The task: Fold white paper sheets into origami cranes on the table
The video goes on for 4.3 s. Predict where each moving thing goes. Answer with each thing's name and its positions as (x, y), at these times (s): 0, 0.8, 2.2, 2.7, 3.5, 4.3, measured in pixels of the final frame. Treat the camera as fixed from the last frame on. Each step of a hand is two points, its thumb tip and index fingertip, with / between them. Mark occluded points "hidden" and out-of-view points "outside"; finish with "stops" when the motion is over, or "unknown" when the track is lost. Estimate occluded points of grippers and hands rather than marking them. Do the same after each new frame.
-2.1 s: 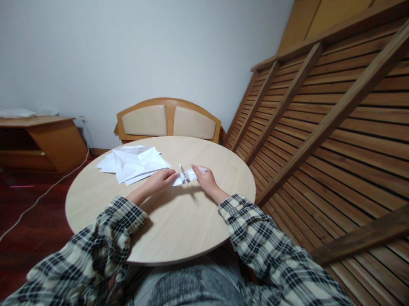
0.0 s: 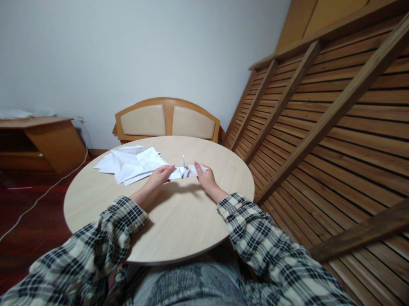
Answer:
white origami crane: (184, 172) (181, 169) (214, 156) stops
creased white paper sheet: (136, 164) (136, 164) (136, 164) (131, 164) (134, 151) (186, 159)
left hand: (175, 166)/(174, 174) (168, 160)/(164, 172) (162, 165)/(162, 163) (151, 171)/(152, 166) (143, 156)/(147, 148) (181, 175)/(192, 170)
right hand: (195, 162)/(194, 172) (193, 166)/(196, 173) (224, 160)/(224, 158) (225, 160)/(224, 157) (226, 158)/(226, 157) (199, 154)/(193, 156)

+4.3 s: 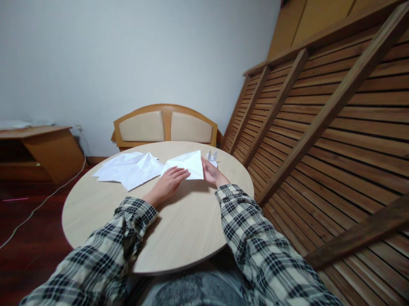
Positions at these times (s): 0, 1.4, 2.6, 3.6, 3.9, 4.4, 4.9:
creased white paper sheet: (186, 166) (184, 171) (182, 176) (180, 172) (180, 171) (181, 172) (180, 181)
left hand: (181, 181)/(191, 175) (168, 172)/(168, 170) (161, 165)/(164, 164) (167, 171)/(164, 164) (167, 171)/(164, 164) (163, 167)/(161, 164) (177, 180)/(172, 176)
right hand: (198, 159)/(192, 161) (198, 171)/(195, 163) (198, 169)/(195, 166) (197, 165)/(194, 166) (195, 171)/(193, 166) (197, 170)/(196, 165) (193, 173)/(191, 170)

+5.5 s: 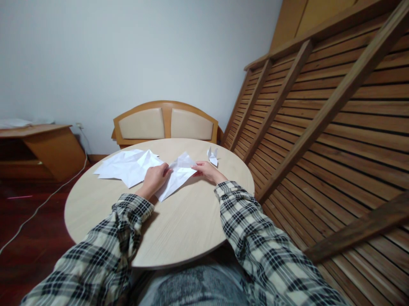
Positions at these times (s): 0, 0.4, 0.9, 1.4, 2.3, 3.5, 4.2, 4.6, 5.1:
creased white paper sheet: (177, 176) (176, 174) (181, 184) (189, 195) (199, 191) (185, 195) stops
left hand: (174, 171)/(167, 173) (163, 165)/(159, 172) (193, 209)/(192, 192) (191, 222)/(192, 202) (185, 210)/(191, 211) (177, 206)/(190, 199) (178, 207)/(189, 193) (176, 206)/(191, 202) (179, 206)/(190, 204)
right hand: (190, 168)/(190, 169) (194, 170)/(193, 171) (202, 187)/(196, 179) (215, 197)/(204, 192) (199, 209)/(194, 208) (202, 207)/(197, 208) (209, 199)/(205, 198) stops

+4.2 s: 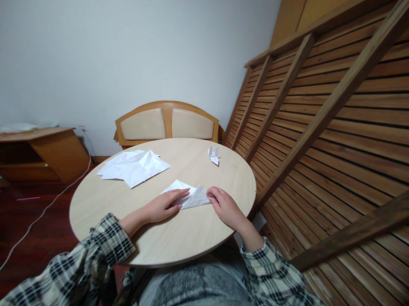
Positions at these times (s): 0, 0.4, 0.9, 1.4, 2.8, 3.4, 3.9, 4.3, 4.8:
left hand: (180, 206)/(190, 192) (178, 206)/(193, 201) (181, 205)/(192, 203) (181, 203)/(190, 198) (184, 203)/(190, 194) stops
right hand: (211, 198)/(206, 197) (211, 197)/(205, 198) (210, 198)/(206, 198) (199, 215)/(192, 199) (201, 209)/(196, 197) (194, 214)/(190, 203) (188, 219)/(189, 201) (186, 218)/(186, 202) (189, 214)/(191, 199)

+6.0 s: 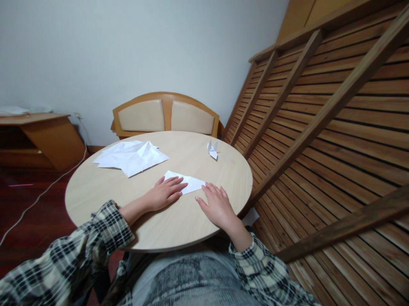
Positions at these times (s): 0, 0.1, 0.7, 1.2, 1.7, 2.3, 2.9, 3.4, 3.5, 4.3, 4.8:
right hand: (197, 197)/(201, 186) (198, 196)/(204, 185) (187, 209)/(185, 195) (191, 203)/(191, 191) (200, 195)/(201, 188) (188, 210)/(186, 193) (195, 199)/(195, 191) (192, 203)/(195, 185) (188, 210)/(187, 191) (203, 195)/(202, 187) (203, 196)/(202, 183)

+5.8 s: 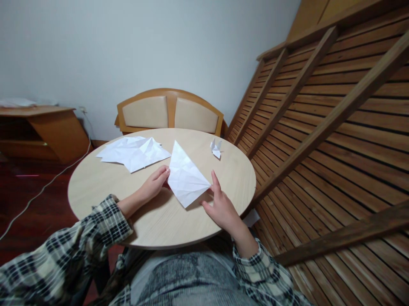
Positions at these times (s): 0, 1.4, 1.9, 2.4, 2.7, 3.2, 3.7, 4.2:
creased white paper sheet: (186, 177) (187, 182) (187, 183) (187, 178) (187, 183) (188, 185) (192, 188) (191, 188)
left hand: (172, 170)/(170, 177) (174, 177)/(174, 175) (176, 177)/(177, 177) (176, 178)/(178, 174) (170, 176)/(176, 172) (180, 190)/(186, 188) (182, 195)/(188, 187) (183, 194)/(188, 187)
right hand: (203, 200)/(213, 171) (206, 196)/(197, 190) (204, 200)/(195, 194) (208, 194)/(200, 191) (207, 195)/(201, 193) (205, 195)/(202, 190) (208, 191)/(210, 188) (210, 193)/(208, 193)

